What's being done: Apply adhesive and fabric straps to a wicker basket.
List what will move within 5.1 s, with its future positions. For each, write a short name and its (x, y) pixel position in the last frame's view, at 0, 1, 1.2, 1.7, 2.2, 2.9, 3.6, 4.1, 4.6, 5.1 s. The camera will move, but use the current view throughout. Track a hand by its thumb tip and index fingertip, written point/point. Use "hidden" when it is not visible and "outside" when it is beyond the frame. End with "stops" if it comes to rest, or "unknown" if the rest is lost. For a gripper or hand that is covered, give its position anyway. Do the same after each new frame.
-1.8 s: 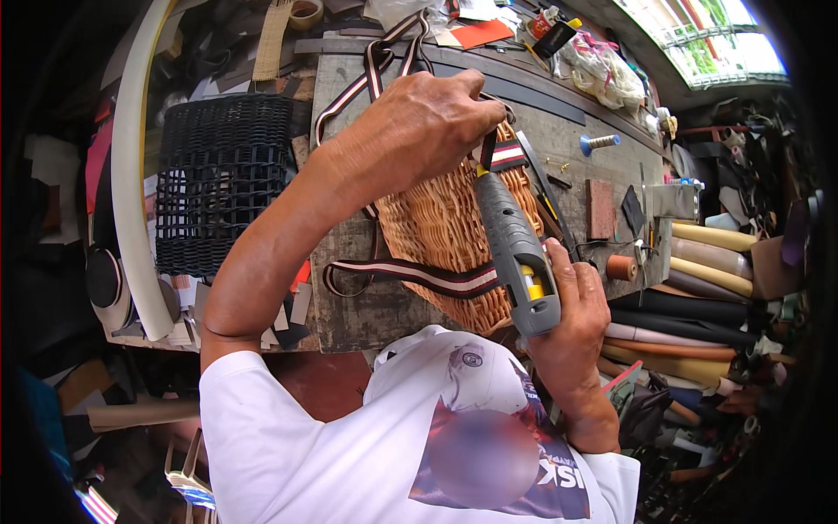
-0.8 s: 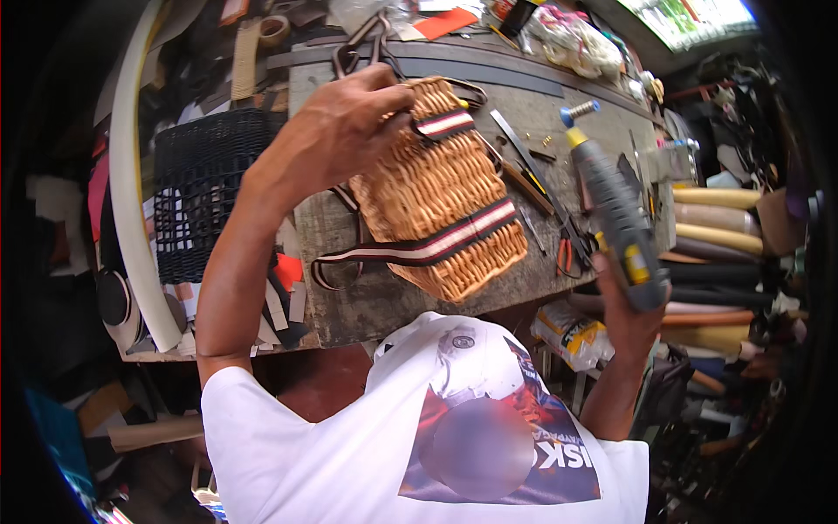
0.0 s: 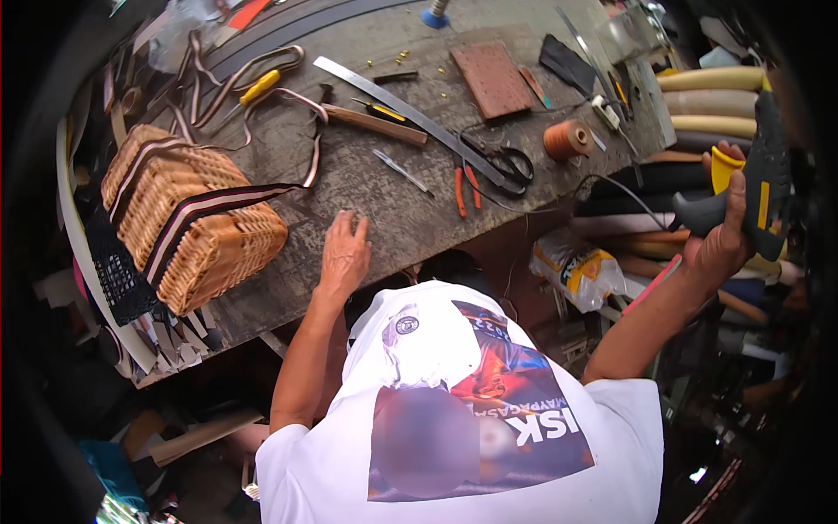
grey and yellow glue gun: (762, 181) (528, 269) (476, 248) (515, 250) (486, 205) (470, 236) (517, 224) (423, 195) (390, 174) (370, 162)
translucent glue stick: hidden (464, 319) (464, 319) (464, 319) (464, 319) (467, 328) (568, 272) (503, 256) (446, 244) (464, 238)
left hand: (368, 248)/(367, 224) (488, 347)/(496, 292) (449, 318)/(438, 274) (504, 285)/(505, 278) (469, 237)/(469, 235) (466, 264)/(468, 258) (519, 273)/(502, 259) (465, 233)/(445, 230) (430, 218)/(405, 206) (416, 210)/(370, 182)
right hand: (736, 173)/(743, 150) (499, 307)/(541, 275) (466, 315)/(514, 267) (481, 327)/(478, 329) (409, 309)/(413, 312) (458, 324)/(456, 323) (594, 304)/(579, 311) (553, 313)/(563, 302) (488, 321)/(485, 304) (446, 310)/(472, 254)

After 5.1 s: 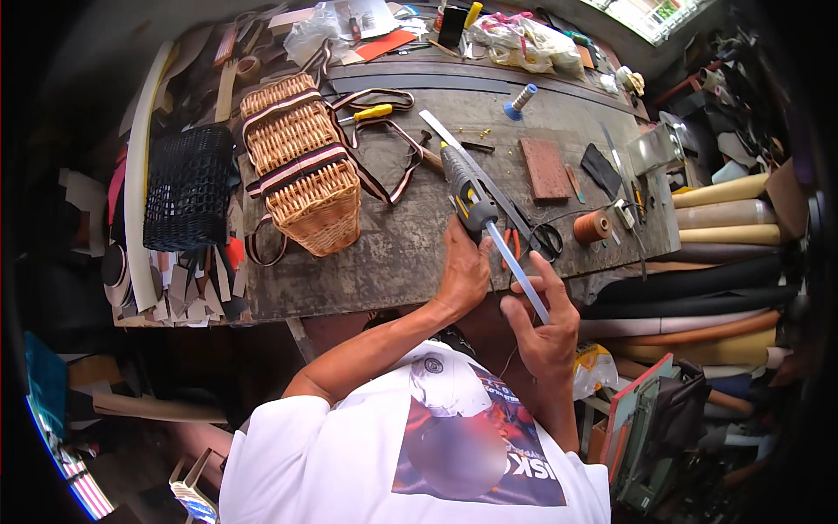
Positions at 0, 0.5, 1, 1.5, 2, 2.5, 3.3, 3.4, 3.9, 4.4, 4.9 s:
grey and yellow glue gun: (467, 194) (470, 154) (412, 116) (369, 138) (340, 140) (340, 145) (347, 156) (348, 158) (335, 133) (329, 140) (325, 148)
tan wicker basket: (300, 166) (300, 166) (300, 166) (278, 149) (294, 169) (306, 177) (308, 180) (307, 179) (312, 182) (308, 181) (302, 178)
striped fabric strap: (281, 107) (281, 107) (281, 107) (302, 107) (328, 96) (347, 97) (351, 101) (350, 101) (352, 99) (347, 99) (341, 104)
translucent glue stick: (517, 272) (556, 223) (568, 205) (522, 211) (470, 241) (429, 282) (420, 318) (424, 317) (433, 247) (407, 269) (400, 282)
left hand: (490, 240)/(461, 210) (491, 229)/(465, 184) (267, 171)/(250, 137) (255, 125)/(256, 89) (307, 73)/(318, 59) (319, 81)/(327, 70) (322, 84)/(323, 80) (320, 84)/(323, 80) (323, 78)/(325, 78) (318, 77)/(319, 81) (311, 89)/(316, 86)
right hand: (511, 302)/(542, 259) (479, 195)/(460, 175) (405, 168)/(417, 133) (376, 177)/(375, 138) (346, 173)/(353, 118) (343, 182)/(350, 132) (344, 189)/(351, 166) (344, 192)/(351, 165) (316, 179)/(336, 154) (323, 171)/(333, 148) (323, 192)/(325, 151)

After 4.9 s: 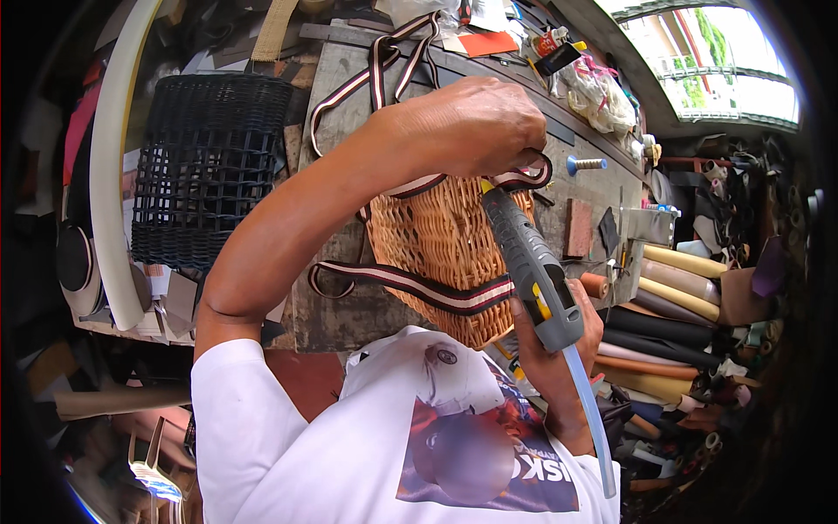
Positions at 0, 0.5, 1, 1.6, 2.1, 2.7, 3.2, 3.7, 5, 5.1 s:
grey and yellow glue gun: (530, 265) (514, 278) (535, 286) (531, 284) (530, 293) (533, 292) (520, 293) (513, 288) (531, 291) (537, 288)
striped fabric strap: (521, 178) (518, 186) (518, 190) (518, 195) stops
translucent glue stick: (593, 417) (591, 427) (600, 427) (615, 414) (600, 431) (616, 423) (597, 434) (619, 411) (611, 422) (610, 423)
left hand: (526, 166)/(517, 150) (527, 173)/(523, 157) (514, 176)/(516, 157) (516, 179)/(518, 162) (511, 179)/(526, 162) (511, 177)/(526, 162) (514, 180)/(522, 162) (503, 176)/(525, 161) stops
right hand: (521, 315)/(542, 280) (511, 332)/(526, 294) (523, 332)/(543, 292) (515, 328)/(536, 298) (520, 333)/(542, 293) (517, 329)/(543, 310) (514, 330)/(537, 291) (511, 328)/(529, 299) (532, 327)/(550, 292) (531, 324)/(551, 283)

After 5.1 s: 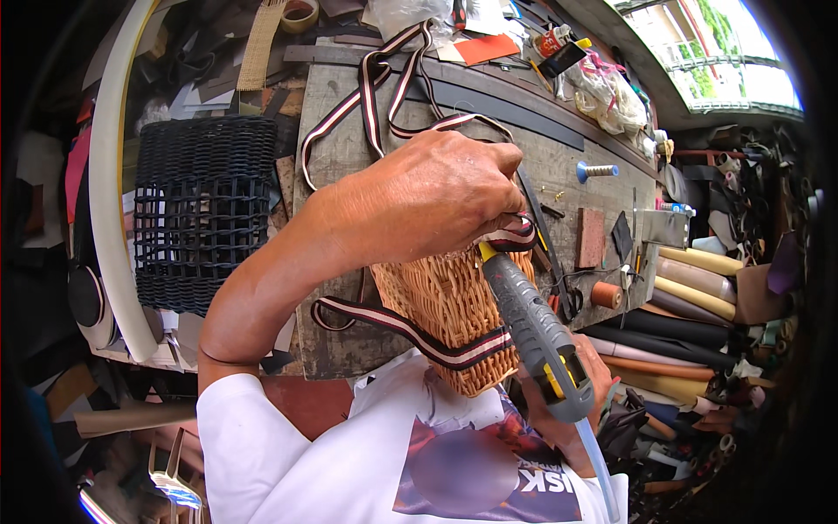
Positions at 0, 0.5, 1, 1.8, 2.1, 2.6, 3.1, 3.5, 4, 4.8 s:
grey and yellow glue gun: (536, 331) (531, 335) (530, 332) (515, 330) (516, 337) (540, 330) (560, 252) (518, 242) (544, 235) (544, 235)
tan wicker basket: (452, 292) (450, 293) (448, 293) (445, 291) (445, 293) (459, 297) (477, 280) (466, 275) (474, 276) (467, 274)
striped fabric strap: (508, 238) (507, 238) (508, 237) (511, 235) (507, 235) (516, 232) (468, 227) (456, 222) (468, 236) (451, 247)
translucent glue stick: (600, 469) (588, 474) (591, 472) (550, 475) (561, 480) (592, 452) (540, 319) (490, 281) hidden hidden
left hand: (497, 228)/(524, 206) (502, 226)/(520, 204) (499, 227)/(516, 205) (493, 218)/(519, 203) (497, 222)/(516, 201) (480, 227)/(525, 188) (407, 277)/(398, 216) (401, 249)/(381, 255) (407, 263)/(386, 269) (399, 273)/(370, 278)
right hand: (528, 367)/(549, 328) (522, 375)/(550, 339) (525, 372)/(546, 344) (517, 366)/(544, 327) (517, 378)/(537, 349) (537, 369)/(563, 334) (560, 275)/(581, 246) (514, 274)/(532, 244) (503, 272)/(507, 246) (483, 297)/(481, 242)

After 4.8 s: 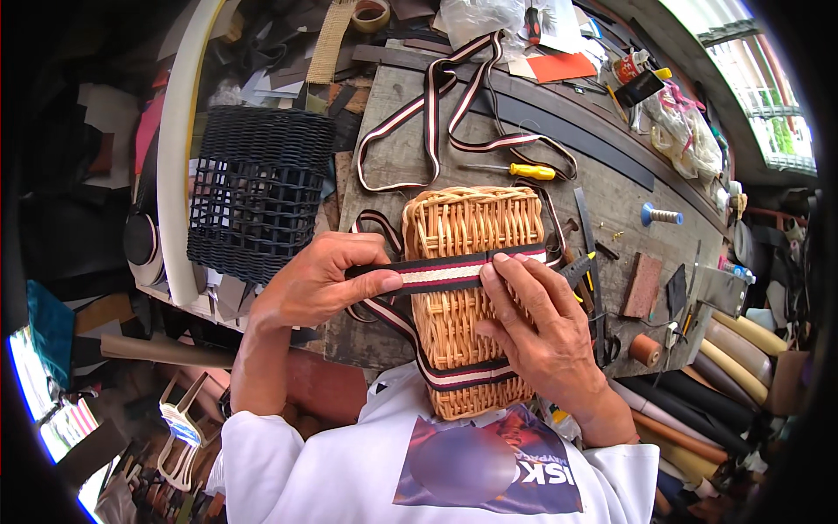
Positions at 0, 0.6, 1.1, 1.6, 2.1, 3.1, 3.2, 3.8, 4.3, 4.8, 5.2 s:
striped fabric strap: (465, 271) (467, 272) (469, 267) (493, 271) (487, 259) stops
left hand: (404, 286)/(383, 283) (415, 281)/(394, 280) (422, 271)/(416, 271) (426, 310)/(432, 265) (455, 322)/(442, 259) (455, 321)/(453, 263) (456, 322)/(455, 265) (453, 325)/(448, 266) (450, 327)/(448, 270) (472, 339)/(478, 290) (470, 330)/(478, 273)
right hand: (488, 328)/(495, 273) (477, 348)/(487, 271) (461, 353)/(478, 271) (548, 291)/(561, 249) (529, 309)/(529, 280) (473, 373)/(494, 359) (480, 410)/(501, 394) (556, 309)/(571, 292) (592, 284)/(599, 289) (501, 334)/(511, 287) (493, 335)/(510, 271)

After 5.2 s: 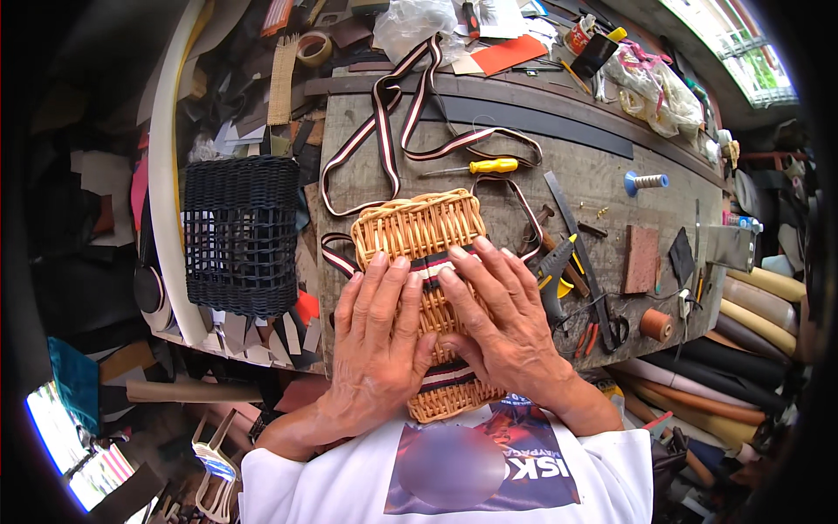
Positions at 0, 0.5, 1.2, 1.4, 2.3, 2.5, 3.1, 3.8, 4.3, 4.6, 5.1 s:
tan wicker basket: (431, 301) (435, 307) (430, 309) (436, 310) (434, 309) (435, 313) (438, 309) (442, 309) (443, 317) (451, 313) (447, 320)
striped fabric strap: (431, 267) (434, 271) (428, 267) (435, 267) (434, 261) (433, 268) (433, 263) (441, 253) (444, 267) stops
left hand: (427, 334)/(418, 279) (421, 331)/(392, 274) (414, 331)/(378, 306) (364, 328)/(349, 332) (424, 316)/(428, 285) (407, 326)/(392, 314) (419, 333)/(412, 320) (435, 314)/(449, 275) (459, 341)/(426, 271) (446, 323)/(409, 258) (333, 364)/(295, 319)
right hand: (446, 337)/(445, 272) (448, 326)/(461, 260) (439, 322)/(435, 287) (450, 313)/(462, 280) (454, 317)/(451, 280) (456, 317)/(466, 306) (447, 319)/(454, 299) (558, 317)/(566, 312) (571, 343)/(572, 338) (554, 361)/(557, 355) (556, 359)/(562, 357)

